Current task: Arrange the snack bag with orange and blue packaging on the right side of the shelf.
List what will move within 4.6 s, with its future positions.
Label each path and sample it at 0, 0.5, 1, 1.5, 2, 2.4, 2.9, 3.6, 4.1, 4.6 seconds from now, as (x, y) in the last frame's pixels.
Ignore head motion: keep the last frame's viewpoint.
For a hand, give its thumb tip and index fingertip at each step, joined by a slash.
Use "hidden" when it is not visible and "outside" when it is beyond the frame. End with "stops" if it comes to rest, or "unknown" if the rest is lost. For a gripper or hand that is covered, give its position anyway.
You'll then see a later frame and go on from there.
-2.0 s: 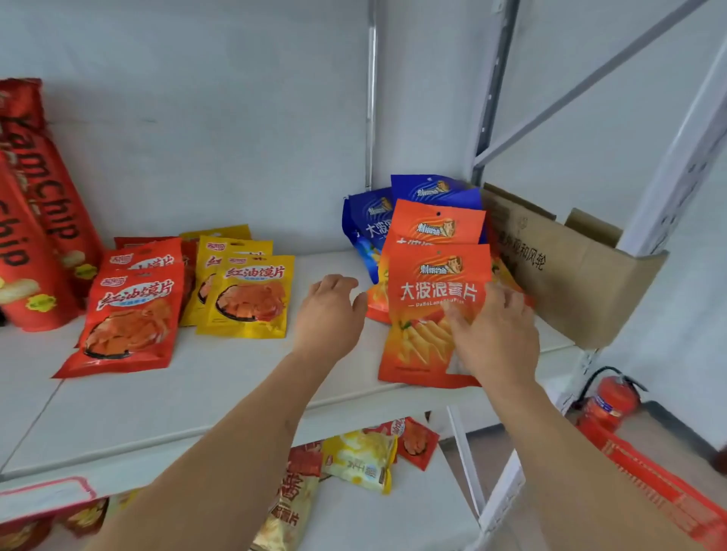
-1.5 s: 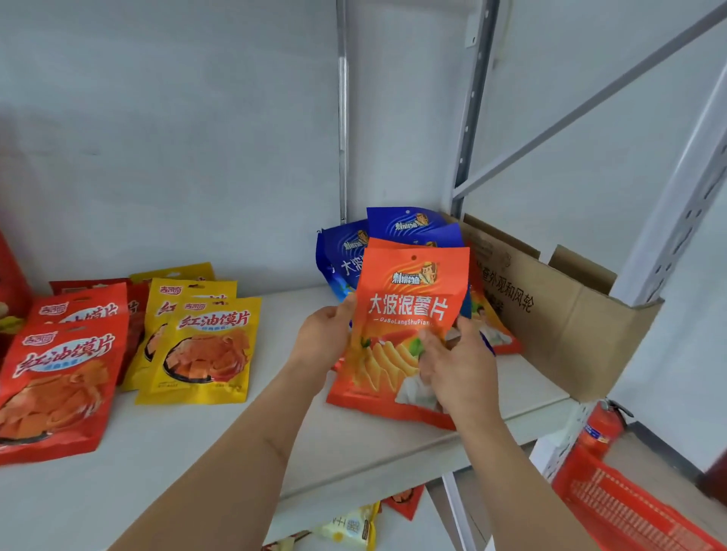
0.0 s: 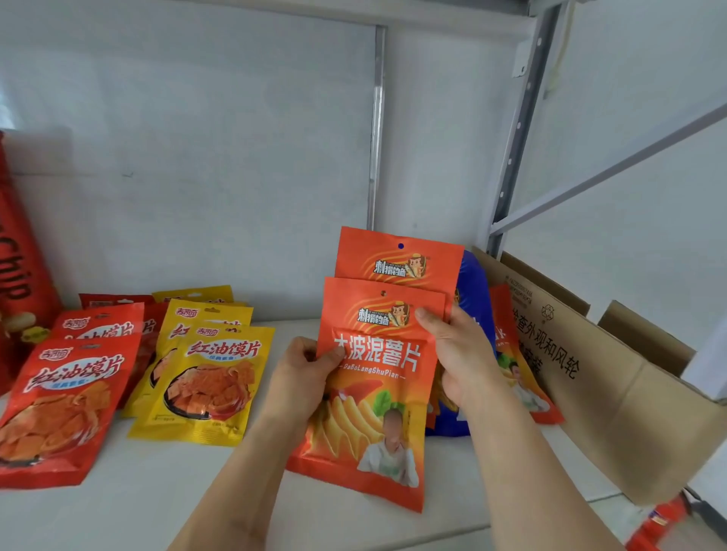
orange chip bag: (369, 390) (376, 388) (347, 360) (319, 359) (301, 355) (296, 351) (289, 352) stops
orange chip bag: (400, 273) (390, 264) (342, 248) (316, 263) (297, 264) (289, 261) (313, 262) stops
pair of blue chip bags: (473, 298) (473, 298) (473, 298) (473, 298) (473, 298) (473, 298) (451, 349) (504, 352) (495, 335) (457, 322)
left hand: (346, 346)/(333, 351) (357, 355)/(359, 343) (324, 334)/(322, 327) (301, 331)/(296, 331) (275, 322)/(267, 322) (275, 320)/(238, 303) (399, 324)/(378, 299) (408, 330)/(404, 331) (413, 328)/(412, 331) (373, 317)/(369, 323)
right hand: (416, 302)/(413, 298) (419, 295)/(413, 297) (380, 326)/(393, 325) (347, 346)/(351, 349) (322, 345)/(330, 343) (328, 342)/(339, 332) (473, 331)/(496, 325) (470, 326)/(472, 333) (470, 324)/(471, 335) (451, 305)/(446, 314)

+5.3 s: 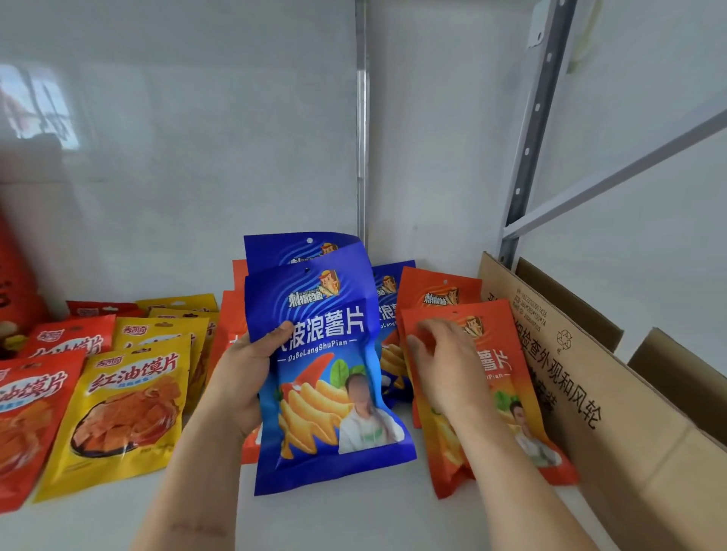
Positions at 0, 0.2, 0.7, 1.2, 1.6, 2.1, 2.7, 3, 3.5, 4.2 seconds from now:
pair of blue chip bags: (324, 366) (308, 362) (294, 363) (287, 362) (289, 355) (275, 293) (265, 277) (252, 273) stops
blue chip bag: (391, 324) (391, 324) (375, 318) (371, 322) (343, 314) (296, 407) (284, 412) (279, 403) (283, 398) (288, 396)
blue chip bag: hidden hidden hidden (315, 281) (315, 281) (315, 281) (315, 281) (315, 281) (332, 313) (348, 278)
left hand: (292, 322)/(295, 325) (276, 318)/(280, 323) (261, 319)/(260, 327) (250, 320)/(246, 328) (254, 314)/(252, 322) (245, 301)/(272, 313) (254, 322)/(255, 328) (237, 317)/(238, 326) (242, 316)/(241, 325) (248, 320)/(246, 329)
right hand: (411, 333)/(418, 319) (383, 332)/(374, 333) (363, 329)/(382, 305) (380, 321)/(383, 321) (346, 297)/(349, 304) (278, 370)/(285, 381) (352, 303)/(344, 309) (363, 327)/(368, 319) (374, 315)/(405, 332) (394, 285)/(409, 282)

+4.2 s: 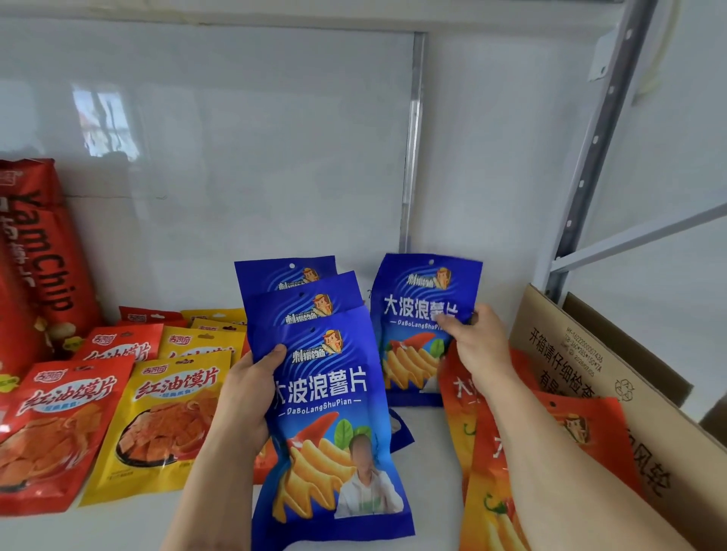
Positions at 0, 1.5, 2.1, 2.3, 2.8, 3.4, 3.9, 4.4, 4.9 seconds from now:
pair of blue chip bags: (299, 295) (345, 290) (356, 291) (372, 289) (395, 303) (387, 296) (375, 306) (355, 313) (406, 322)
blue chip bag: (327, 426) (343, 328) (347, 325) (363, 317) (392, 329) (383, 324) (385, 326) (385, 319) (383, 328)
blue chip bag: (420, 329) (395, 513) (406, 485) (424, 481) (420, 474) (398, 445) (389, 437) (369, 464) outside
orange chip bag: (562, 466) (562, 466) (555, 525) (558, 496) (558, 496) (558, 496) (558, 496) (558, 496) (547, 498)
left hand: (289, 341)/(286, 349) (345, 356)/(331, 342) (331, 344)/(327, 351) (345, 342)/(343, 349) (376, 353)/(371, 368) (360, 331)/(352, 343) (366, 333)/(345, 340) (365, 321)/(326, 289) (495, 412)/(487, 387)
right hand: (433, 313)/(448, 311) (402, 390)/(417, 400) (496, 398)/(520, 384) (460, 367)/(469, 359) (428, 373)/(416, 404) (388, 410)/(427, 383) (387, 401)/(426, 371) (427, 381)/(445, 365) (538, 457)/(578, 441)

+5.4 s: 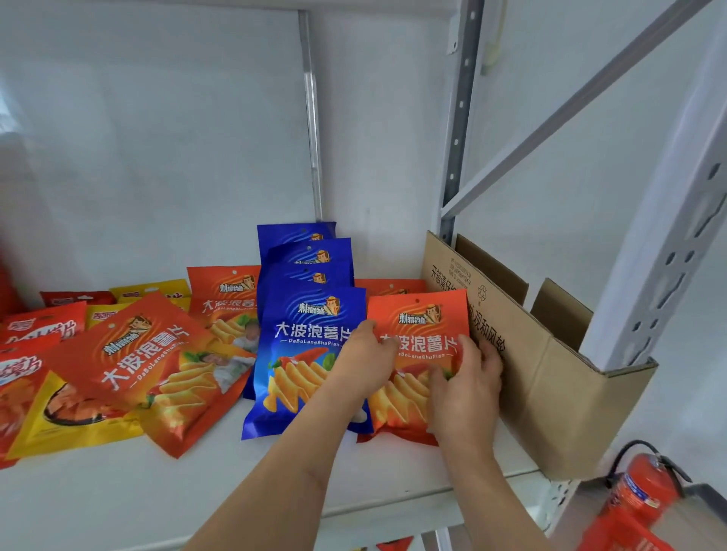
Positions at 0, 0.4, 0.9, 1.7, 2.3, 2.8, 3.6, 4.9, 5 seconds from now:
blue chip bag: (307, 361) (307, 361) (307, 361) (307, 361) (307, 361) (307, 361) (307, 361) (344, 371) (346, 367)
orange chip bag: (415, 364) (417, 351) (332, 307) (325, 311) (304, 288) (311, 266) (77, 328) (193, 291) (197, 291)
orange chip bag: (389, 286) (398, 306) (409, 329) (410, 316) (392, 337) (348, 399) (135, 455) (214, 395) (213, 397)
left hand: (394, 331)/(374, 316) (404, 321)/(394, 323) (300, 294)/(302, 291) (294, 301)/(296, 300) (281, 286)/(301, 285) (262, 306)/(293, 311) (87, 373)/(90, 369) (158, 326)/(159, 326) (159, 330)/(154, 329)
right hand: (433, 367)/(463, 337) (462, 344)/(473, 327) (437, 318)/(433, 326) (422, 309)/(439, 306) (403, 320)/(419, 329) (364, 389)/(368, 385) (137, 436)/(174, 469) (289, 370)/(308, 364) (334, 360)/(353, 351)

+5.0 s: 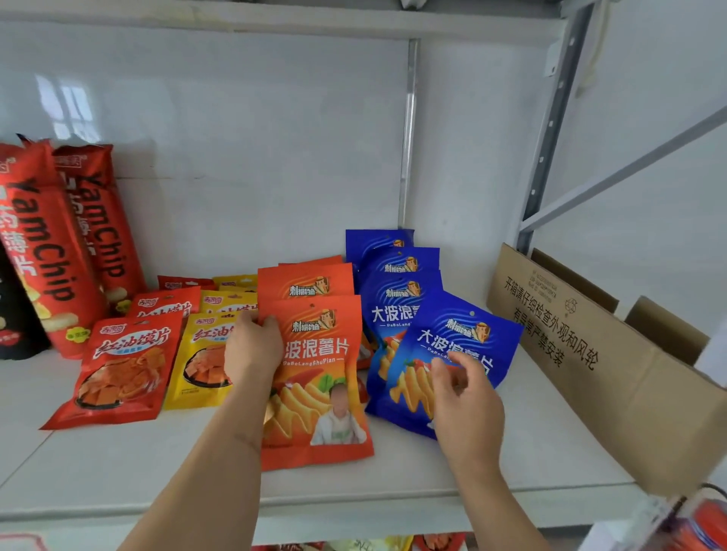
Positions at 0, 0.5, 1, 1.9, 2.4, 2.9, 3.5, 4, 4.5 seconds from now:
pair of blue chip bags: (390, 253) (390, 253) (390, 253) (394, 250) (408, 246) (451, 244) (465, 241) (468, 240) (455, 242)
blue chip bag: (398, 301) (398, 301) (398, 301) (396, 276) (409, 272) (455, 272) (467, 269) stops
blue chip bag: (445, 364) (454, 373) (431, 358) (422, 349) (431, 348) (476, 352) stops
orange chip bag: (307, 284) (292, 294) stops
left hand: (269, 316)/(261, 316) (349, 297)/(336, 280) (407, 309)/(374, 292) (394, 299)/(361, 308) (412, 298)/(392, 306) (446, 296)/(431, 305) (428, 268)/(425, 277) (438, 255)/(455, 273) (440, 263)/(440, 285)
right hand: (435, 356)/(448, 350) (461, 349)/(506, 346) (427, 326)/(464, 309) (419, 325)/(442, 297) (427, 323)/(447, 292) (485, 322)/(513, 301) (489, 330)/(528, 316) (483, 333)/(519, 315) (483, 332)/(518, 314)

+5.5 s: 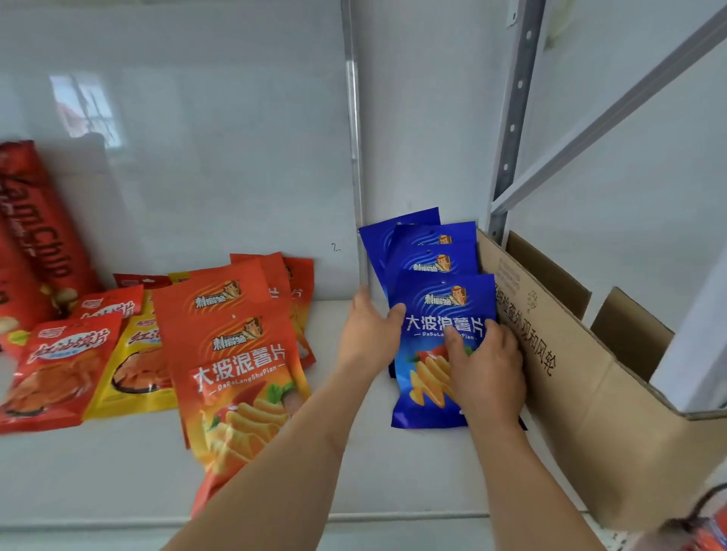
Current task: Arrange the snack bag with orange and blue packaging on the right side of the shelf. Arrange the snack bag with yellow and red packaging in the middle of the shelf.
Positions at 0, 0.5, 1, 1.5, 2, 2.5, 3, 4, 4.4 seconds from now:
orange chip bag: (270, 278) (270, 278) (240, 264) (267, 260) (280, 255) (323, 234) (319, 241) (306, 242) (306, 242)
orange chip bag: (298, 295) (298, 295) (252, 259) (250, 254) (265, 248) (310, 216) (307, 228) stops
orange chip bag: (210, 298) (210, 298) (236, 289) (265, 282) (275, 280) (319, 263) (318, 267) (309, 268) (309, 268)
orange chip bag: (244, 392) (255, 408) (266, 389) (278, 379) (280, 381) (310, 367) (314, 358) (303, 353) (287, 359)
left hand: (398, 296)/(367, 281) (203, 336)/(153, 333) (232, 306)/(213, 309) (265, 293)/(246, 305) (269, 295)/(263, 308) (295, 276)/(293, 290) (318, 308)/(295, 298) (215, 296)/(190, 285) (135, 348)/(126, 330)
right hand: (448, 328)/(489, 320) (256, 353)/(298, 328) (259, 345)/(293, 335) (286, 337)/(314, 329) (285, 336)/(321, 326) (317, 320)/(356, 311) (325, 316)/(360, 310) (310, 320)/(355, 301) (151, 360)/(191, 331)

